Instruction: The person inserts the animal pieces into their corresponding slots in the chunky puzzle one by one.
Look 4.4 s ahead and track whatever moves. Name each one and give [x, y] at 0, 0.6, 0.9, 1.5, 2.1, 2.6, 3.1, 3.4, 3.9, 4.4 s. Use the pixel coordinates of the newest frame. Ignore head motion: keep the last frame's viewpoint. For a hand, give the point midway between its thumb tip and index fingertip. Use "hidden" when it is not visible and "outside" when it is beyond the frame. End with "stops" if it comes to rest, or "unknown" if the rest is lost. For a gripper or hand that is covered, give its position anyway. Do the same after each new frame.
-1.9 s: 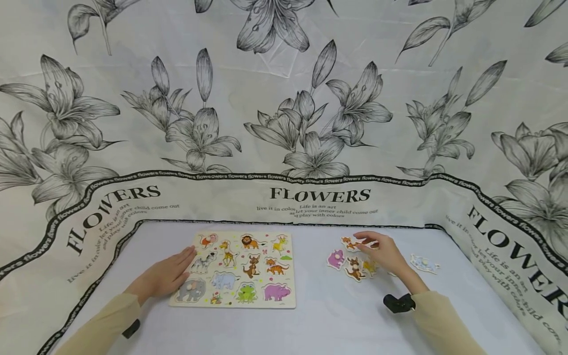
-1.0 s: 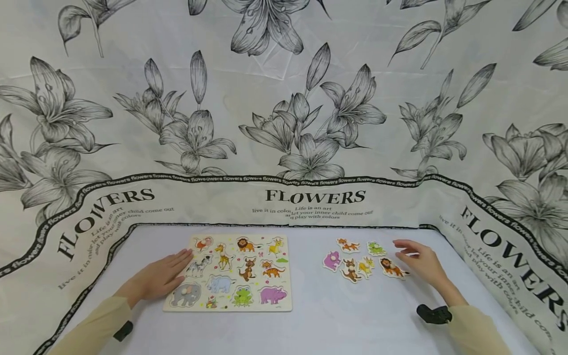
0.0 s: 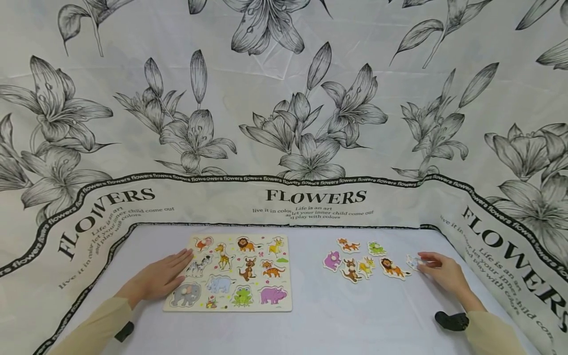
pale blue rhino puzzle piece: [415, 262] [415, 262] [414, 262] [409, 263] [393, 259] [375, 258] [355, 256] [341, 258] [319, 260] [298, 266]
right hand: [425, 259] [427, 261] [426, 261] [419, 260] [402, 258] [385, 256] [366, 255] [353, 256] [330, 259] [309, 264]

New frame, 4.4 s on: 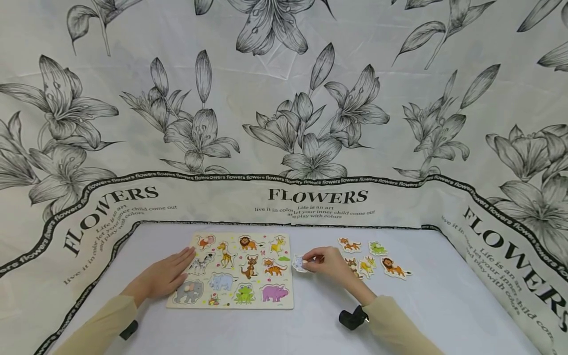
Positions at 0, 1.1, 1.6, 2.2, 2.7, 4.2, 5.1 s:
pale blue rhino puzzle piece: [300, 264] [260, 273] [242, 278] [224, 280] stops
right hand: [311, 262] [269, 271] [254, 275] [236, 275] [230, 279] [231, 284] [259, 277]

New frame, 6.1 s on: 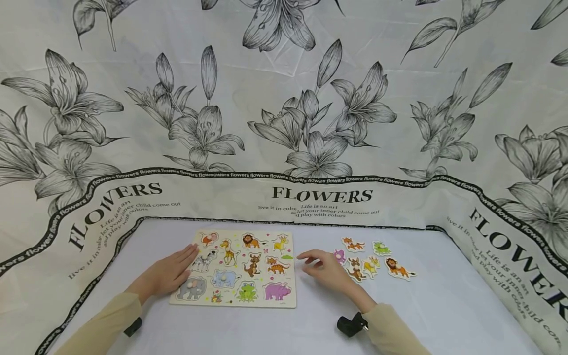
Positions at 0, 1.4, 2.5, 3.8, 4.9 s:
lion puzzle piece: [398, 268] [398, 268] [398, 268] [396, 268] [381, 258]
right hand: [308, 263] [375, 255] [408, 262] [404, 265] [389, 257]

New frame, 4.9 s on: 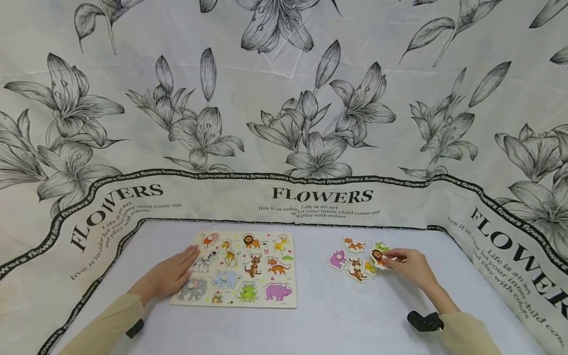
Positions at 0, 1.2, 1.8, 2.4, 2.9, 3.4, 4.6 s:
lion puzzle piece: [382, 258] [329, 253] [303, 248] [282, 244] [267, 243] [259, 244] [252, 241]
right hand: [390, 257] [337, 250] [310, 245] [290, 242] [276, 240] [267, 241] [259, 238]

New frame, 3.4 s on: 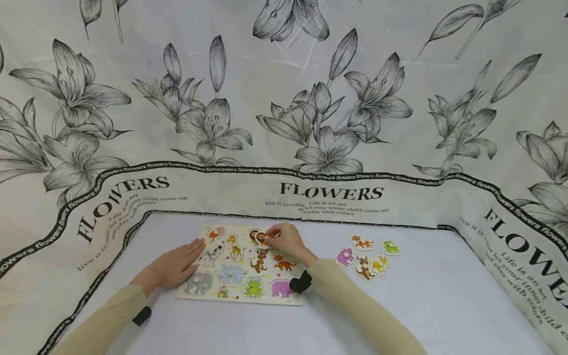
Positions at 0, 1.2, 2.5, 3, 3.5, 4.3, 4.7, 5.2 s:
right hand: [274, 238] [266, 234] [269, 236] [271, 239] [288, 236] [324, 236] [341, 238] [358, 245]

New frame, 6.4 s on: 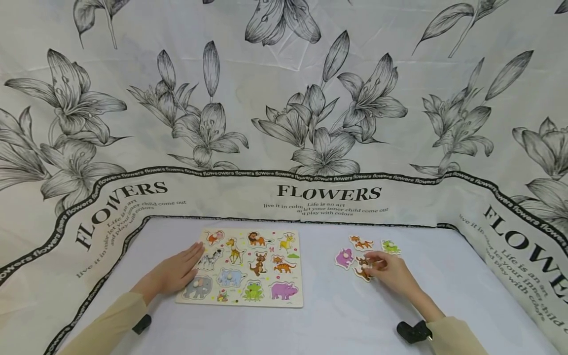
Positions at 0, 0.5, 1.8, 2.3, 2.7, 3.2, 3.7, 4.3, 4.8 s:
brown kangaroo puzzle piece: [364, 268] [364, 269] [362, 270] [355, 268] [348, 268] [335, 268] [316, 263] [294, 262] [279, 264]
right hand: [372, 262] [371, 264] [371, 267] [365, 264] [358, 264] [344, 263] [326, 260] [304, 257] [290, 260]

